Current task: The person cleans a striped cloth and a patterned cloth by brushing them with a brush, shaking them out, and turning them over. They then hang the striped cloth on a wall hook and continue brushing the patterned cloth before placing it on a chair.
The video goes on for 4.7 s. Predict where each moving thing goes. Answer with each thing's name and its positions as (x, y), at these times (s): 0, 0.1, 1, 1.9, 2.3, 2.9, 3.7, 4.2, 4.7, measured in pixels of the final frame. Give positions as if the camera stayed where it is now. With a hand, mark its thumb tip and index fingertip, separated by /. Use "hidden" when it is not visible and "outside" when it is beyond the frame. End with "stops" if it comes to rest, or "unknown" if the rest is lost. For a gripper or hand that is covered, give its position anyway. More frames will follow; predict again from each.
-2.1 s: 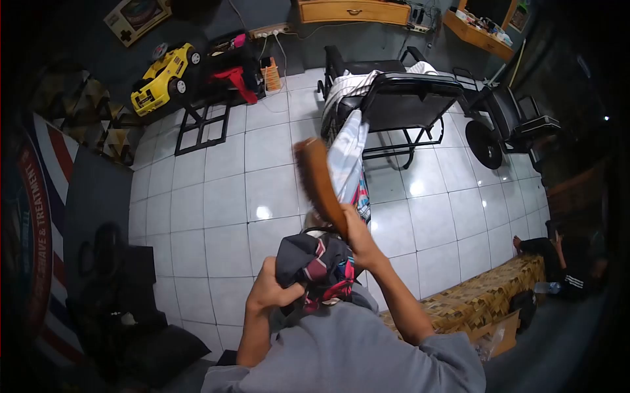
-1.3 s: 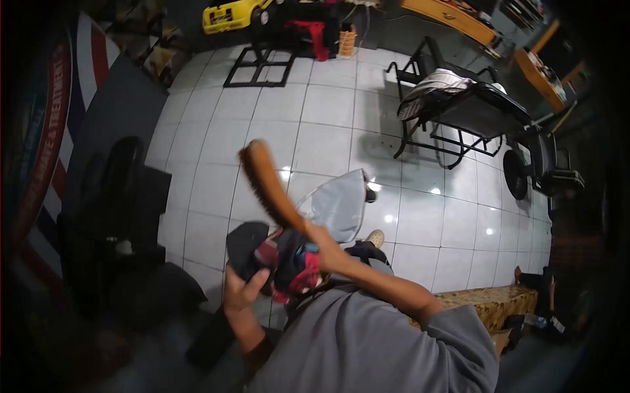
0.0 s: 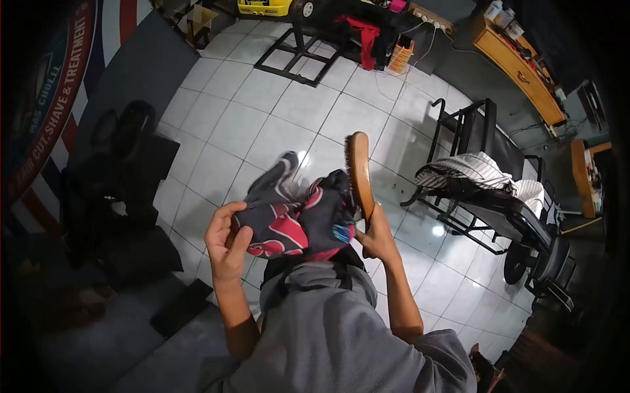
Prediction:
wooden hand brush: (360, 179) (361, 185) (375, 134) (351, 207) (345, 217) (298, 223) (316, 218) (330, 211) (350, 168)
black and red patterned cloth: (293, 218) (297, 206) (307, 207) (280, 213) (267, 220) (269, 212) (289, 216) (288, 215) (295, 218)
left hand: (250, 227)/(242, 202) (257, 225)/(249, 201) (269, 210)/(270, 192) (221, 215)/(233, 208) (233, 189)/(232, 169) (270, 200)/(277, 187) (285, 232)/(280, 212) (282, 207)/(280, 188) (303, 210)/(311, 199)
right hand: (354, 228)/(363, 208) (367, 225)/(373, 205) (352, 200)/(354, 187) (360, 245)/(355, 231) (323, 269)/(315, 251) (314, 261)/(322, 247) (329, 259)/(337, 252) (330, 247)/(330, 234) (308, 218)/(324, 201)

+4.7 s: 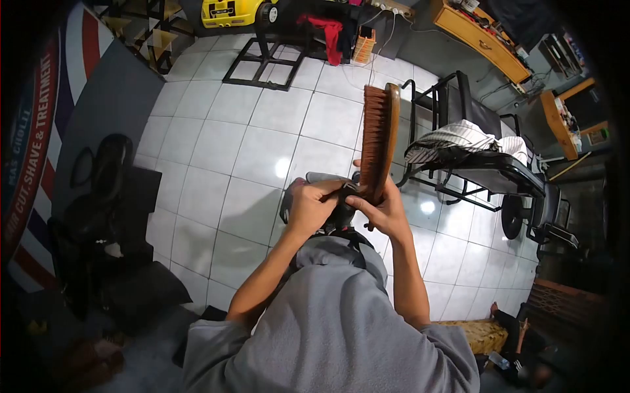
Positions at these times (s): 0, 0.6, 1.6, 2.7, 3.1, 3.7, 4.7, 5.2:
wooden hand brush: (379, 145) (368, 161) (394, 142) (371, 229) (519, 97) (371, 223) (374, 215) (376, 211)
black and red patterned cloth: (333, 204) (331, 191) (341, 195) (321, 217) (324, 118) (313, 198) (309, 117) (321, 207)
left hand: (337, 196)/(342, 184) (331, 176)/(334, 177) (302, 174)/(309, 163) (256, 225)/(253, 223) (182, 70)/(167, 44) (272, 248)/(269, 239) (213, 159)/(179, 151) (272, 245)/(267, 234)
right hand: (350, 199)/(359, 181) (340, 203)/(346, 198) (381, 174)/(382, 170) (388, 254)/(384, 243) (481, 116)/(500, 101) (386, 243)/(382, 237) (447, 150)/(459, 137) (394, 240)/(387, 232)

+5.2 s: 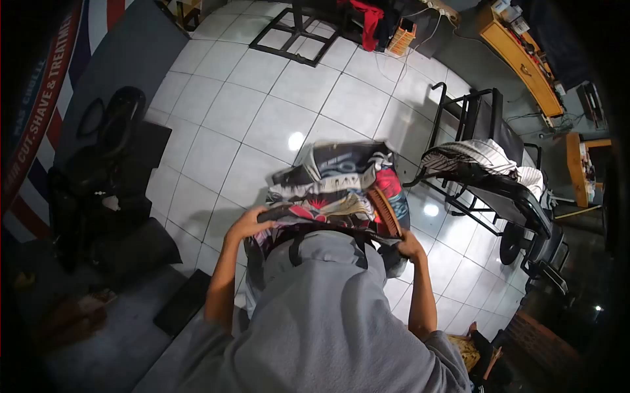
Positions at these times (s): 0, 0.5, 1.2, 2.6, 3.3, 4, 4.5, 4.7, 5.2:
wooden hand brush: (384, 211) (381, 204) (498, 228) (387, 205) (377, 162) (358, 151) (366, 132) (358, 144) (485, 11)
black and red patterned cloth: (330, 196) (327, 203) (355, 112) (322, 202) (338, 199) (339, 213) (331, 184) (335, 181) (360, 104)
left hand: (273, 227)/(269, 214) (279, 207)/(277, 196) (255, 132)/(217, 111) (291, 231)/(289, 220) (338, 190)/(344, 177) (342, 191)/(342, 187) (286, 146)/(291, 133) (283, 114)/(301, 108) (264, 2)/outside
right hand: (396, 245)/(390, 234) (389, 227)/(389, 206) (471, 162)/(479, 153) (385, 246)/(384, 235) (363, 179)/(352, 183) (349, 182)/(352, 173) (395, 173)/(391, 171) (397, 171)/(399, 167) (445, 61)/(459, 38)

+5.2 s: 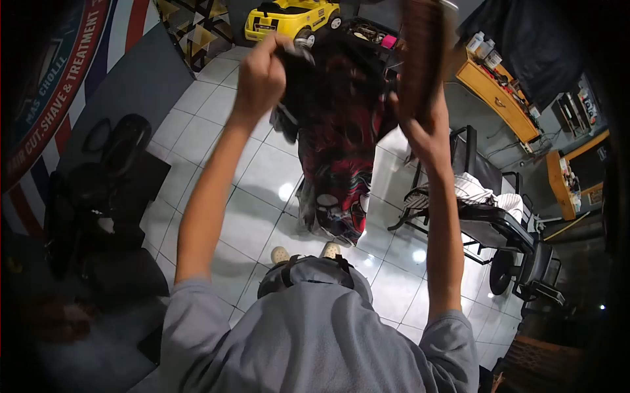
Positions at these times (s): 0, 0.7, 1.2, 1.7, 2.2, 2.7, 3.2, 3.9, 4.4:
wooden hand brush: (421, 59) (368, 178) (423, 165) (434, 152) (451, 152) (411, 136) (346, 239) (330, 215) (383, 135)
black and red patterned cloth: (337, 138) (304, 180) (317, 187) (370, 209) (381, 205) (344, 195) (322, 155) (314, 162) (319, 172)
left hand: (277, 64)/(292, 51) (293, 122)/(296, 95) (265, 153)/(274, 138) (365, 206)/(365, 186) (378, 192)/(365, 193) (367, 134)/(367, 152) (303, 72)/(318, 80) (302, 82)/(318, 92) (324, 116)/(326, 105)
right hand: (394, 102)/(404, 84) (333, 208)/(337, 198) (390, 182)/(388, 174) (402, 183)/(401, 175) (431, 182)/(430, 181) (414, 177)/(398, 160) (351, 245)/(355, 251) (328, 229)/(331, 231) (383, 178)/(366, 197)

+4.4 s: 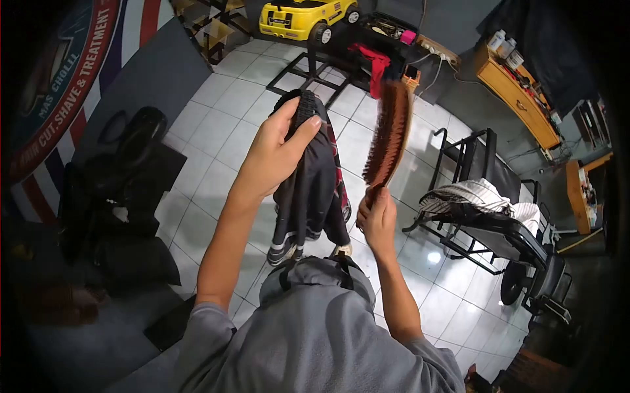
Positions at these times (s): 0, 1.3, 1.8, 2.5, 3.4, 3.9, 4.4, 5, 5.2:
wooden hand brush: (389, 140) (336, 218) (416, 145) (378, 201) (375, 193) (344, 238) (346, 167) (346, 243) (356, 164)
black and red patterned cloth: (311, 182) (313, 151) (343, 186) (332, 204) (331, 203) (316, 196) (325, 218) (294, 204) (291, 221)
left hand: (318, 121)/(322, 108) (300, 107)/(293, 85) (361, 137)/(364, 119) (347, 161)/(343, 154) (346, 164)/(355, 150) (283, 146)/(314, 141) (293, 167)/(303, 172) (256, 145)/(230, 136) (260, 196)/(222, 194)
right hand: (386, 187)/(368, 206) (342, 238)/(345, 237) (403, 195)/(385, 212) (383, 223)/(376, 240) (387, 213)/(380, 233) (352, 242)/(361, 251) (369, 202)/(359, 218) (353, 250)/(359, 254) (372, 201)/(363, 217)

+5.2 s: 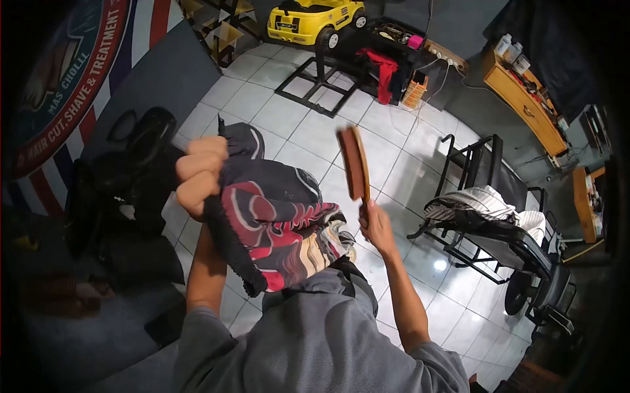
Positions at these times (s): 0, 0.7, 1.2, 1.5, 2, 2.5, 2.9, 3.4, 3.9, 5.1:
wooden hand brush: (355, 169) (344, 234) (347, 229) (349, 225) (349, 216) (350, 207) (355, 211) (360, 216) (338, 248) (374, 205)
black and red patterned cloth: (276, 221) (280, 240) (309, 226) (309, 233) (309, 215) (299, 214) (307, 194) (294, 223) (299, 211) (309, 204)
left hand: (245, 196)/(213, 194) (260, 191)/(238, 187) (304, 199)/(303, 185) (308, 206)/(311, 197) (312, 179)/(321, 168) (298, 167)/(307, 154) (319, 142)/(322, 132) (318, 178)/(334, 163) (301, 168)/(318, 164) (304, 125)/(302, 121)
right hand: (370, 206)/(362, 221) (356, 241)/(362, 244) (330, 224)/(333, 236) (356, 232)/(365, 241) (332, 219)/(329, 227) (361, 224)/(362, 234) (335, 222)/(332, 234) (365, 232)/(366, 241) (341, 252)/(347, 255) (371, 222)/(368, 233)

